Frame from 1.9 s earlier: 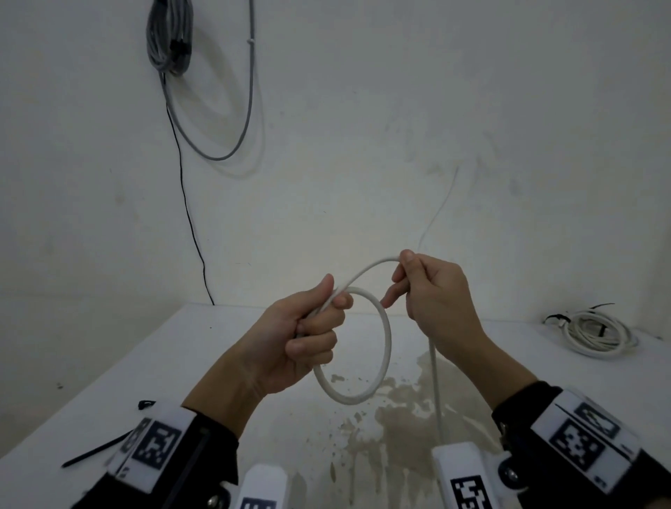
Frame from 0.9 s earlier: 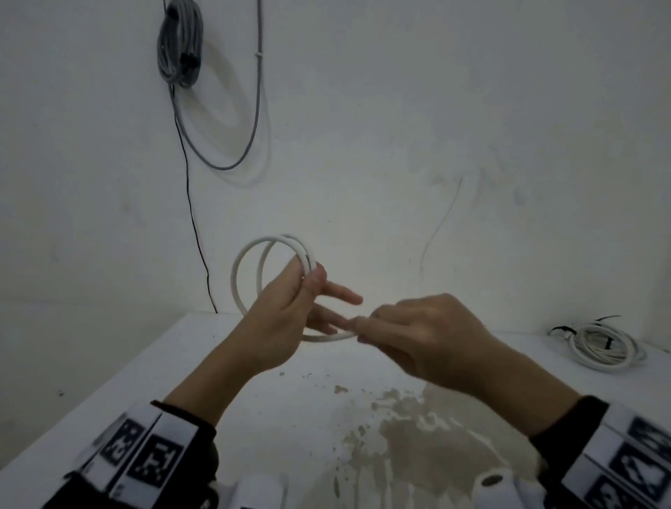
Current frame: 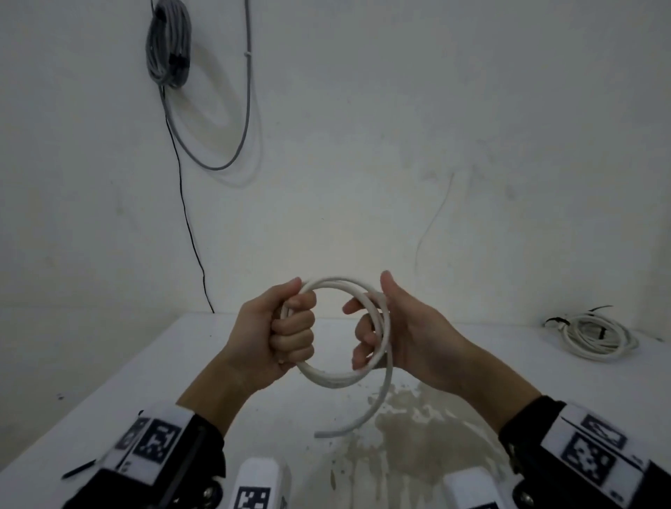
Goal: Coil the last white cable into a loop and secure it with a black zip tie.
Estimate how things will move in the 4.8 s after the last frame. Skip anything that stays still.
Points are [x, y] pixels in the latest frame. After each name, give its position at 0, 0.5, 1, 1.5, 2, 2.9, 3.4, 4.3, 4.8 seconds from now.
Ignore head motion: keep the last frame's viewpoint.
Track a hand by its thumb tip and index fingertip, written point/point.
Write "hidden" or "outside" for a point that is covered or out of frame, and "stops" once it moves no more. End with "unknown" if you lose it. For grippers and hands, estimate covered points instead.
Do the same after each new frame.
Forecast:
white cable: [341, 338] [349, 341] [345, 322] [337, 308] [347, 366] [363, 382] [362, 360] [339, 323] [342, 333]
left hand: [313, 278]/[303, 306] [316, 290]/[312, 307] [299, 274]/[292, 301] [290, 260]/[281, 296] [327, 300]/[321, 334] [340, 313]/[332, 337] [332, 287]/[315, 318] [280, 265]/[277, 301] [297, 286]/[301, 326]
right hand: [383, 273]/[342, 318] [371, 288]/[352, 297] [394, 273]/[343, 294] [369, 333]/[353, 317] [420, 296]/[407, 300] [346, 305]/[338, 332] [359, 282]/[335, 315] [384, 295]/[351, 292] [379, 282]/[360, 315]

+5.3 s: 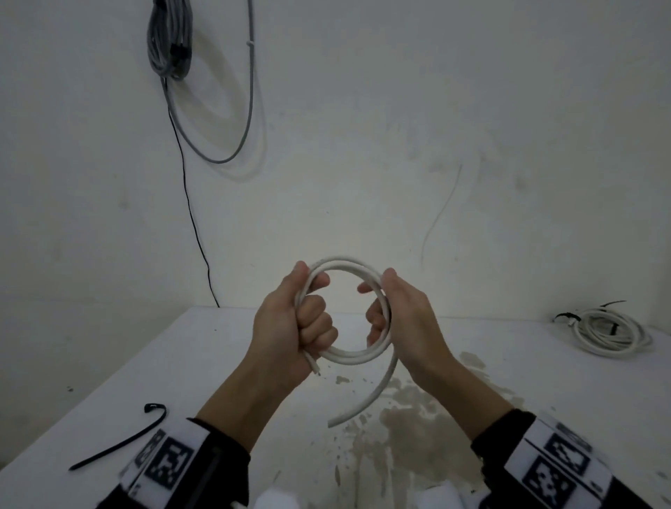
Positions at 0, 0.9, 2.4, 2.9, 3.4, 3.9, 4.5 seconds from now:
white cable: [346, 320] [334, 287] [321, 409] [308, 434] [302, 413] [317, 400] [240, 422]
left hand: [302, 261]/[323, 287] [283, 238]/[306, 267] [306, 293]/[309, 361] [282, 270]/[292, 361] [270, 270]/[294, 340] [307, 289]/[342, 335] [222, 357]/[236, 376]
right hand: [386, 271]/[359, 298] [346, 326]/[335, 322] [339, 323]/[322, 303] [292, 365]/[293, 344] [288, 342]/[270, 342] [323, 330]/[308, 338] [252, 350]/[238, 358]

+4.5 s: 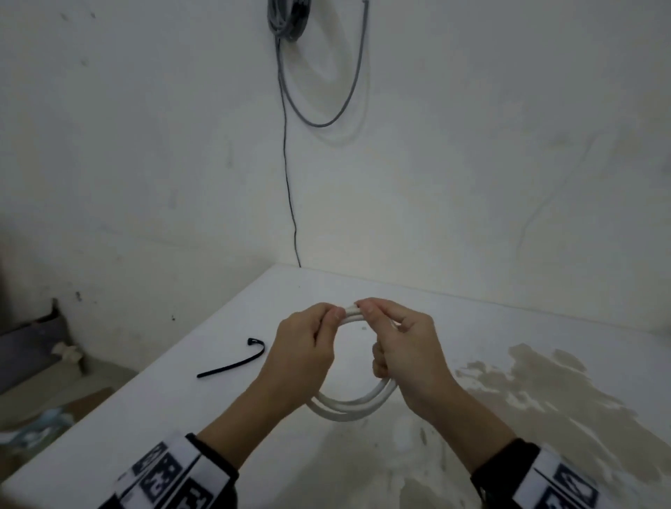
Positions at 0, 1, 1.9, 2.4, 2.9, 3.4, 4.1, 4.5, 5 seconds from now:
white cable: [351, 365] [254, 408] [394, 406] [410, 397] [411, 404] [417, 379] [437, 386] [440, 384] [448, 383]
black zip tie: [237, 363] [272, 301] [512, 319] [455, 387] [474, 404] [475, 327] [488, 339] [492, 341] [501, 337]
left hand: [337, 305]/[349, 324] [258, 348]/[251, 378] [414, 344]/[418, 366] [424, 328]/[411, 352] [421, 334]/[406, 365] [413, 311]/[415, 349] [427, 313]/[434, 343] [423, 314]/[433, 341] [430, 304]/[448, 329]
right hand: [363, 304]/[350, 308] [308, 325]/[302, 326] [512, 286]/[508, 281] [431, 328]/[437, 318] [430, 328]/[422, 338] [430, 342]/[423, 340] [452, 313]/[440, 320] [461, 325]/[457, 340] [463, 326]/[465, 334]

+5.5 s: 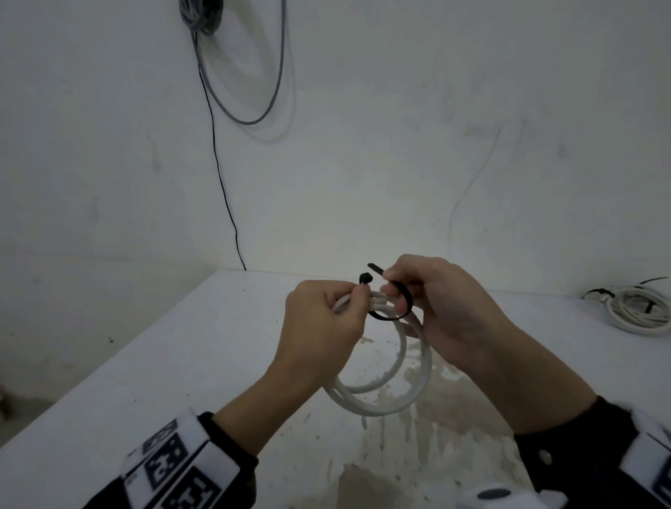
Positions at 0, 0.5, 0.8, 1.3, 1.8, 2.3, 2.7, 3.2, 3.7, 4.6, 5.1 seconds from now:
white cable: [377, 357] [380, 356] [372, 356] [356, 367] [356, 391] [343, 377] [335, 365] [349, 308] [374, 313] [408, 362] [390, 343]
black zip tie: [389, 297] [389, 300] [390, 300] [382, 326] [405, 345] [387, 353] [380, 341] [385, 336] [395, 324] [400, 324] [396, 317]
left hand: [362, 282]/[378, 314] [363, 280]/[389, 304] [364, 289]/[365, 320] [377, 311]/[373, 328] [394, 347]/[367, 363] [372, 343]/[350, 359] [369, 327]/[354, 346] [377, 317]/[380, 312] [394, 320]/[403, 289] [391, 297]/[393, 353] [409, 317]/[394, 322]
right hand: [384, 280]/[392, 295] [386, 286]/[392, 297] [383, 285]/[393, 298] [380, 284]/[363, 295] [399, 298]/[405, 303] [390, 348]/[390, 357] [405, 351]/[418, 364] [392, 325]/[397, 365] [390, 341]/[396, 341] [398, 343]/[411, 368] [405, 340]/[408, 361]

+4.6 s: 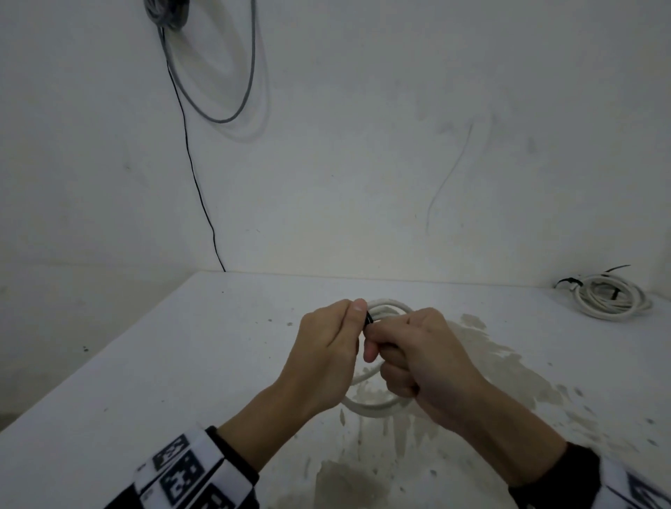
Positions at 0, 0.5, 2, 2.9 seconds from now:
white cable: [377, 357] [362, 339] [362, 314] [398, 286]
black zip tie: [369, 320] [367, 313] [316, 274] [371, 242]
left hand: [361, 294]/[363, 349] [380, 312]/[366, 318] [320, 274]/[337, 301] [321, 263]/[362, 272]
right hand: [369, 339]/[379, 363] [376, 336]/[377, 356] [392, 307]/[367, 334] [429, 309]/[426, 315]

